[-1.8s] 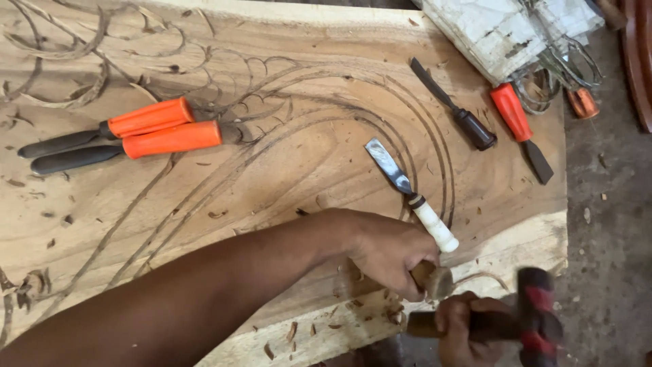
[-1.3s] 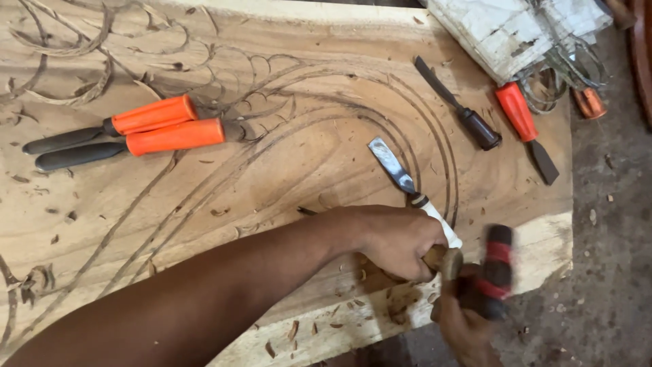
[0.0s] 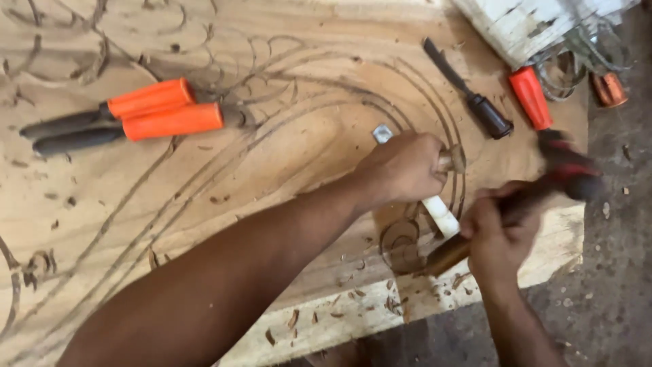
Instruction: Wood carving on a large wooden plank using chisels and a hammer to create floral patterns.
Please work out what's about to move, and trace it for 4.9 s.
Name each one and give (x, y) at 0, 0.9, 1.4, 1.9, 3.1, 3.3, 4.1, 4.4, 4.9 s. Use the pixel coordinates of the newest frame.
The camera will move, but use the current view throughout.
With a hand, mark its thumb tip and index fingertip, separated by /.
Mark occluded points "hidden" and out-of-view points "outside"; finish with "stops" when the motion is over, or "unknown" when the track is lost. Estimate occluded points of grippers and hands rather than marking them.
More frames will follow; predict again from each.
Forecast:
red and black ball-peen hammer: (520, 204) (508, 117) (426, 101) (468, 61) (315, 13) (264, 47) (121, 69) (58, 109) (72, 204)
narrow wooden-handled chisel: (402, 175) (383, 147) (355, 133) (318, 139) (249, 128) (234, 146) (191, 176) (173, 191) (156, 239)
left hand: (435, 184)/(434, 173) (412, 133)/(405, 128) (384, 121)/(377, 116) (371, 90)/(366, 85) (260, 81)/(260, 102) (240, 88)/(244, 106) (170, 122)/(172, 154) (140, 146)/(150, 170) (118, 209)/(128, 209)
right hand: (471, 201)/(479, 199) (464, 134)/(478, 124) (421, 124)/(427, 115) (431, 79)/(445, 55) (295, 42)/(281, 23) (301, 57)/(277, 42) (184, 104)/(154, 83) (126, 133)/(98, 120) (84, 181)/(61, 176)

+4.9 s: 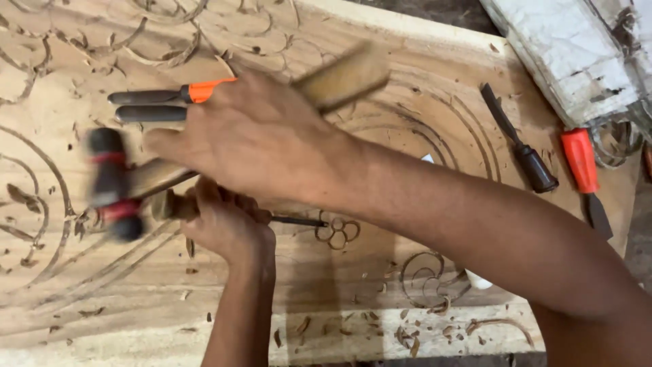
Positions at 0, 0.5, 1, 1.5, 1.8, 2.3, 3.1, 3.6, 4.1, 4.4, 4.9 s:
red and black ball-peen hammer: (178, 165) (185, 206) (381, 204) (405, 267) (417, 269) (421, 289) (421, 289) (421, 289) (421, 289) (415, 279) (410, 272)
narrow wooden-handled chisel: (234, 214) (216, 228) (199, 215) (280, 230) (312, 256) (236, 255) (257, 251) (271, 249) (329, 164) (354, 164) (374, 171)
white-handled flat chisel: (455, 221) (455, 221) (455, 221) (455, 221) (455, 221) (408, 263) (386, 263) (342, 261) (480, 264) stops
left hand: (211, 178)/(219, 181) (191, 198)/(186, 180) (221, 191)/(213, 189) (321, 230)/(319, 228) (346, 298)/(337, 299) (288, 289)/(288, 275) (304, 279)/(325, 251) (312, 280)/(297, 267) (367, 174)/(362, 149) (402, 166)/(398, 153) (436, 164)/(413, 139)
right hand: (196, 148)/(179, 139) (195, 200)/(176, 181) (370, 224)/(370, 199) (405, 287)/(416, 258) (432, 276)/(445, 255) (399, 296)/(413, 258) (369, 293)/(388, 258) (335, 282)/(351, 254) (468, 277)/(485, 255) (430, 294)/(439, 271) (412, 299)/(421, 273)

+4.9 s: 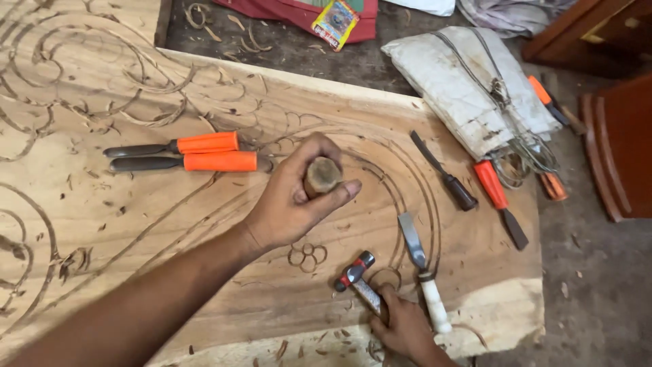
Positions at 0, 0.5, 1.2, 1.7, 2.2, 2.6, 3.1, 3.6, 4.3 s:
red and black ball-peen hammer: (369, 295) (371, 304) (368, 298) (369, 298) (368, 299) (428, 261) (169, 268) (220, 210) (220, 158)
narrow wooden-handled chisel: (311, 199) (291, 226) (240, 261) (242, 264) (243, 267) (241, 270) (233, 256) (226, 242) (249, 208)
left hand: (354, 187)/(335, 172) (268, 200)/(268, 202) (174, 266)/(195, 283) (183, 268)/(196, 283) (183, 270)/(196, 285) (185, 264)/(197, 284) (219, 257)/(225, 256) (209, 217)/(217, 210) (224, 172)/(221, 189)
right hand: (374, 320)/(377, 293) (376, 325)/(380, 298) (372, 321)/(378, 295) (374, 321)/(378, 294) (372, 320)/(377, 295) (418, 274)/(410, 244) (193, 231)/(194, 226) (206, 202)/(208, 196) (235, 154)/(212, 143)

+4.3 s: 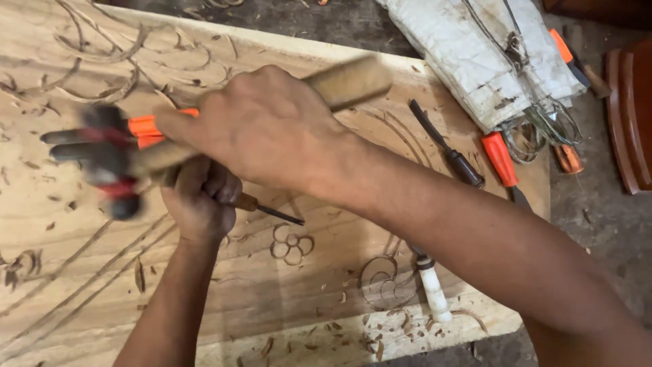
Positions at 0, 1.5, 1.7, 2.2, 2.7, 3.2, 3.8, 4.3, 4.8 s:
red and black ball-peen hammer: (194, 143) (325, 89) (352, 47) (379, 103) (405, 129) (476, 227) (501, 310) (503, 314) (506, 308)
narrow wooden-handled chisel: (234, 198) (296, 158) (307, 156) (329, 170) (343, 174) (359, 185) (423, 242) stops
left hand: (204, 155)/(201, 176) (313, 111)/(308, 121) (331, 111)/(321, 119) (366, 130)/(352, 134) (388, 145)/(378, 147) (429, 173)/(421, 168) (465, 278)/(461, 269) (468, 284)/(460, 275) (461, 274)/(464, 266)
right hand: (212, 138)/(182, 124) (351, 87)/(329, 75) (362, 87)/(351, 70) (398, 115)/(388, 93) (416, 135)/(417, 118) (456, 233)/(461, 223) (471, 313)/(479, 313) (474, 317)/(480, 316) (469, 300)/(479, 297)

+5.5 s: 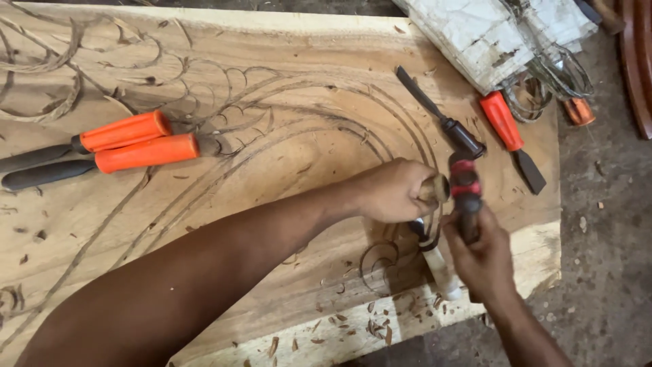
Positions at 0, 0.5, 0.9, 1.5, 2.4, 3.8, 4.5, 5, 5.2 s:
red and black ball-peen hammer: (470, 219) (452, 177) (455, 132) (408, 78) (312, 52) (372, 293) (369, 310) stops
narrow wooden-handled chisel: (387, 202) (370, 179) (357, 159) (317, 141) (269, 147) (140, 259) (87, 274) (82, 273) (76, 271)
white-handled flat chisel: (427, 243) (427, 243) (427, 243) (427, 243) (427, 243) (427, 243) (350, 291) (355, 274) (368, 259)
left hand: (430, 206)/(435, 201) (414, 169)/(418, 167) (393, 145)/(399, 141) (349, 105)/(352, 98) (283, 96)/(282, 91) (202, 287)/(217, 285) (162, 294)/(177, 281) (157, 289)/(171, 277) (156, 289)/(170, 272)
right hand: (451, 219)/(460, 213) (441, 182)/(447, 178) (436, 146)/(442, 139) (400, 110)/(402, 102) (335, 92)/(325, 71) (378, 267)/(386, 246) (338, 306)/(344, 263) (343, 291)/(343, 250) (361, 270)/(359, 233)

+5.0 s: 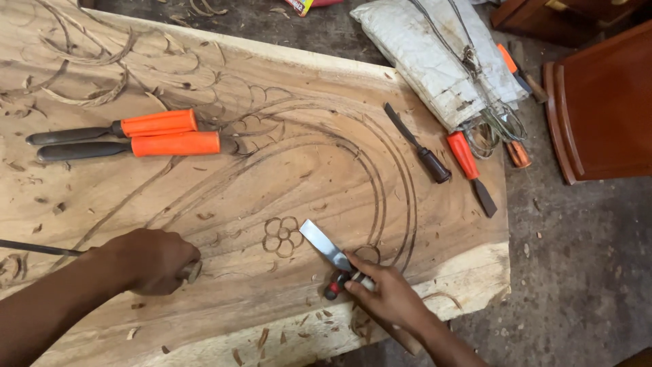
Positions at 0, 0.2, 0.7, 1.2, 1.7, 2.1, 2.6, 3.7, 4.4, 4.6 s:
red and black ball-peen hammer: (367, 302) (367, 302) (367, 302) (367, 302) (367, 302) (367, 302) (399, 313) (379, 299) stops
narrow wooden-handled chisel: (102, 256) (96, 254) (164, 246) (190, 261) (136, 189) (117, 169) (106, 148) (348, 158) (357, 172) (357, 172)
white-handled flat chisel: (357, 274) (366, 262) (376, 263) (416, 246) (431, 237) stops
gouge with shorter orange handle: (119, 127) (119, 127) (119, 127) (119, 127) (119, 127) (154, 130) (142, 117) (175, 105) stops
gouge with longer orange handle: (133, 146) (133, 146) (133, 146) (133, 146) (133, 146) (169, 155) (155, 134) (185, 123) stops
left hand: (172, 279)/(182, 271) (169, 279)/(181, 267) (225, 277)/(273, 241) (233, 316)/(253, 301) (222, 214)/(237, 207) (210, 173)/(209, 121) (193, 147)/(189, 95) (389, 109)/(371, 124) (387, 128)/(370, 148) (390, 127)/(375, 146)
right hand: (347, 288)/(346, 252) (362, 271)/(359, 238) (370, 274)/(370, 244) (410, 253)/(416, 236) (328, 252)/(328, 216) (304, 302)/(298, 265) (407, 329)/(384, 301) (376, 314)/(389, 293) (371, 312)/(384, 297) (371, 311)/(384, 294)

